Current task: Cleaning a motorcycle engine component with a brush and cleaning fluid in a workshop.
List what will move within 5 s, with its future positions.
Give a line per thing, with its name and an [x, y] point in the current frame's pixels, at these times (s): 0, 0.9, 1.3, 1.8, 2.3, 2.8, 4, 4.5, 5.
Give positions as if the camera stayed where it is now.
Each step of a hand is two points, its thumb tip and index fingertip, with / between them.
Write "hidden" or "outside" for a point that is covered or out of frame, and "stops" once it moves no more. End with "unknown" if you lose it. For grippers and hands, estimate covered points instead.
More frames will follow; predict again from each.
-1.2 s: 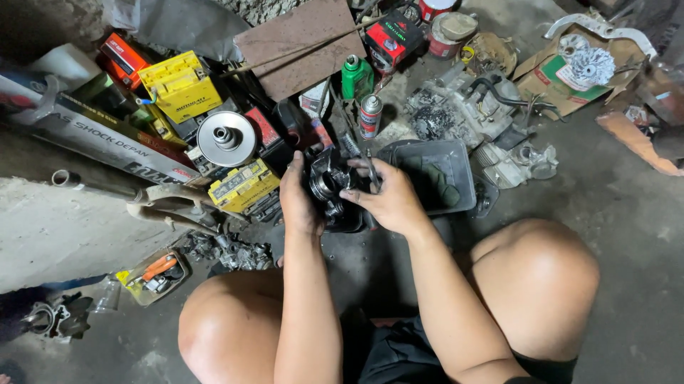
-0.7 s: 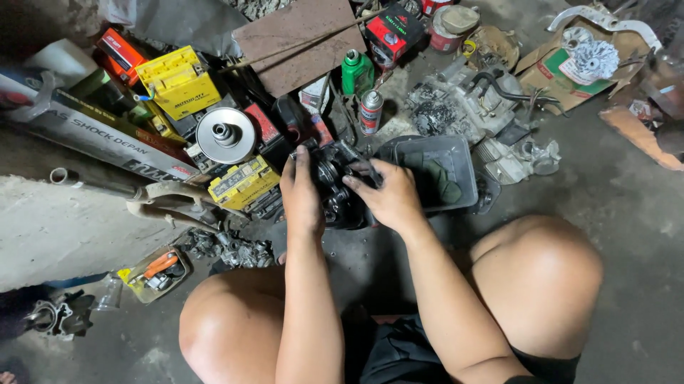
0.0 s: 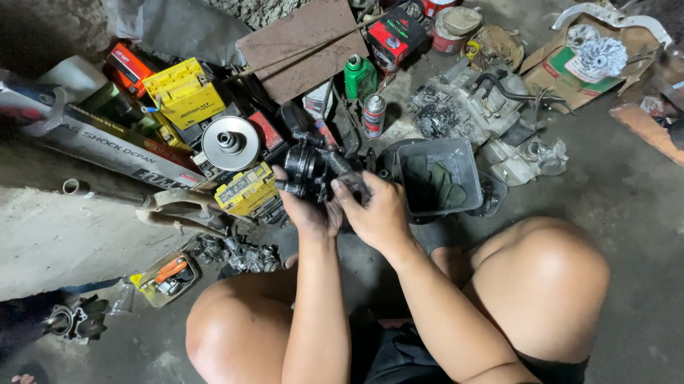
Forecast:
black metal engine rocker assembly: [311, 172] [310, 172] [313, 177] [315, 176] [313, 176] [311, 182] [327, 183] [304, 169] [330, 186]
thin metal bolt with shaft tip: [354, 181] [342, 184] [349, 193] [350, 189] [362, 186] [386, 170] hidden [369, 173] [361, 194]
left hand: [275, 162]/[308, 144] [281, 168]/[304, 152] [288, 174]/[303, 155] [289, 170]/[304, 159] [281, 156]/[305, 151] [279, 176]/[323, 158] [307, 172]/[322, 144] [269, 163]/[287, 148] [302, 164]/[322, 161]
right hand: [338, 189]/[342, 186] [357, 190]/[349, 195] [354, 195]/[347, 203] [359, 195]/[354, 198] [377, 193]/[371, 202] [399, 176]/[390, 188] [361, 206]/[359, 219] [381, 178]/[379, 178] [358, 195]/[356, 193]

